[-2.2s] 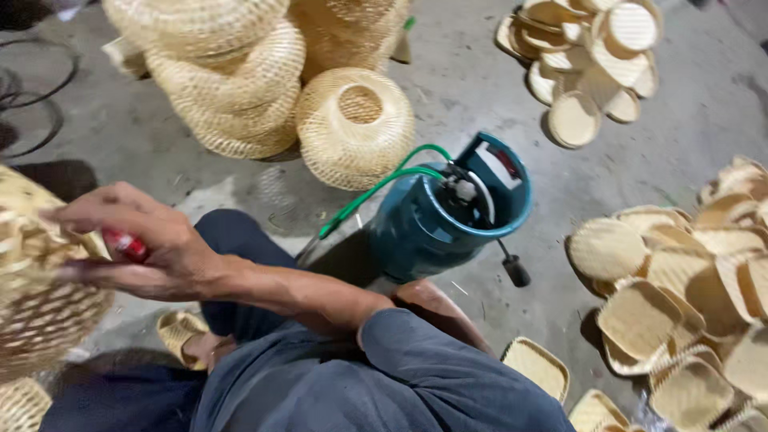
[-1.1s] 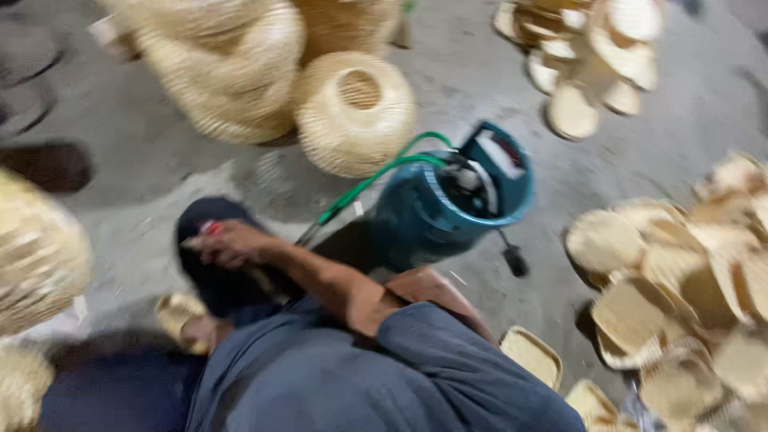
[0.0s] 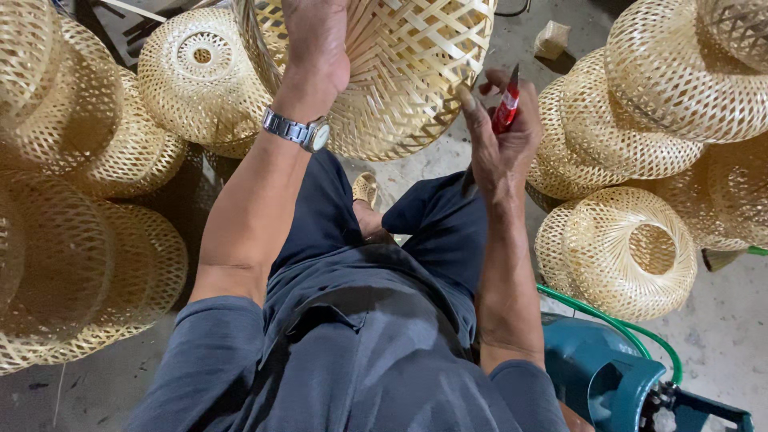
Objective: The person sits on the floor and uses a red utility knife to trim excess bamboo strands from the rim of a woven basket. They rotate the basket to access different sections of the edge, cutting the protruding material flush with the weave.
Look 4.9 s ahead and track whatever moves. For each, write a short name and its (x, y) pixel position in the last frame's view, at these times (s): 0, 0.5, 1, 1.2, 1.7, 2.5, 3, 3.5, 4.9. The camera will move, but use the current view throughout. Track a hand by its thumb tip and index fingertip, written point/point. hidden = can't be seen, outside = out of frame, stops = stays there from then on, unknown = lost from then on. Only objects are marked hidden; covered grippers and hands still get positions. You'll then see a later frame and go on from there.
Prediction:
round woven bamboo basket: (378, 54) (369, 59) (376, 51) (359, 46) (363, 34) outside (347, 18) (462, 89) (379, 108)
red utility knife: (504, 115) (485, 117) (480, 126) (471, 135) (490, 139) (474, 161) (413, 201) hidden (509, 104)
left hand: outside outside/(367, 1) outside outside outside (420, 60)/(391, 19) (419, 104)/(395, 82) (411, 226)/(402, 186) (238, 106)/(275, 90)
right hand: (471, 98)/(485, 80) (467, 98)/(483, 85) (463, 111)/(478, 94) (452, 117)/(467, 108) (475, 121)/(470, 115) (465, 147)/(448, 149) (413, 169)/(392, 183) (438, 159)/(413, 165) (494, 95)/(494, 105)

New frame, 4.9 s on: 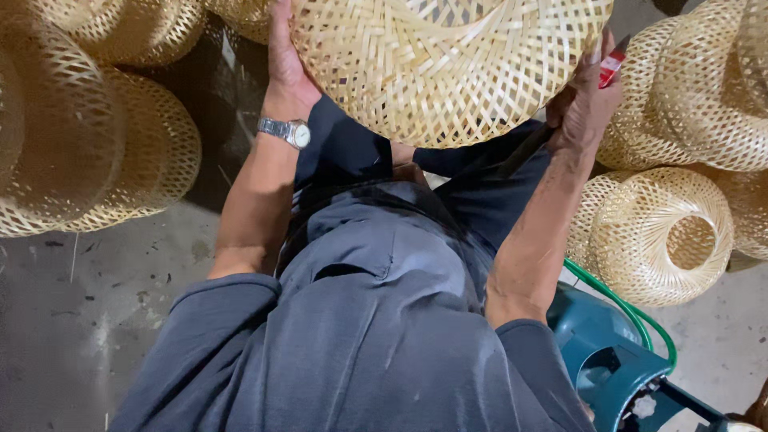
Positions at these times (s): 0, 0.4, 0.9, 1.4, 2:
round woven bamboo basket: (446, 42) (427, 43) (393, 30) (393, 29) (379, 11)
red utility knife: (607, 72) (568, 76) (514, 95) (506, 119) (520, 127)
left hand: (275, 1)/outside outside (241, 30)/(254, 9) (373, 55)/(349, 46) (383, 43)/(331, 23)
right hand: (595, 56)/(585, 69) (553, 64)/(549, 66) (485, 88)/(495, 74) (466, 122)/(505, 69) (494, 111)/(500, 94)

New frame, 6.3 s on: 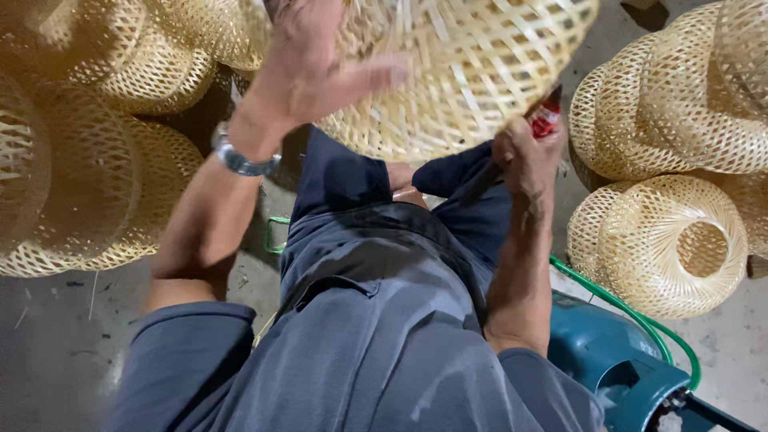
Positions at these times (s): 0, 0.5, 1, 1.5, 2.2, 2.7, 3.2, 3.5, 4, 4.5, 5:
round woven bamboo basket: (432, 54) (449, 36) (413, 22) (416, 10) outside outside outside outside outside (365, 4) (402, 24)
red utility knife: (541, 122) (517, 123) (508, 134) (522, 122) (517, 100) (511, 84) (493, 92) (483, 96) (474, 78) (544, 134) (496, 117)
right hand: (511, 115)/(520, 119) (479, 121)/(494, 103) (477, 128)/(477, 108) (525, 96)/(521, 73) (492, 89)/(556, 35) (495, 86)/(544, 27) (463, 94)/(480, 50) (465, 84)/(522, 29) (459, 75)/(502, 25) (583, 92)/(601, 69) (491, 115)/(542, 65)

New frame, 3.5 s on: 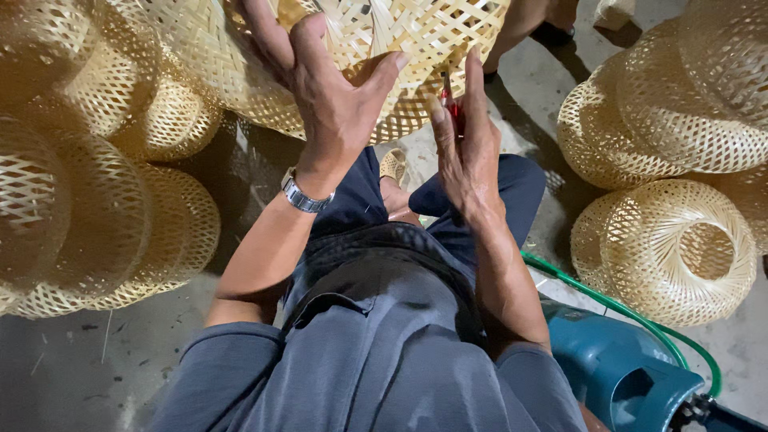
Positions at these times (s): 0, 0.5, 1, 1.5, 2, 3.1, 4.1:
round woven bamboo basket: (346, 36) (345, 42) (339, 47) (374, 60) (373, 59) (332, 58) (303, 74)
red utility knife: (454, 115) (441, 100) (522, 144) (469, 132) (456, 117) (428, 114) hidden
left hand: (396, 54)/(323, 18) (405, 60)/(334, 32) (374, 47)/(304, 29) (372, 24)/outside (396, 16)/(353, 4) (378, 25)/(332, 5) (348, 67)/(289, 70)
right hand: (435, 106)/(480, 54) (429, 99)/(458, 53) (551, 102)/(566, 80) (464, 131)/(504, 82) (445, 123)/(486, 61) (423, 120)/(446, 60) (392, 143)/(387, 106)

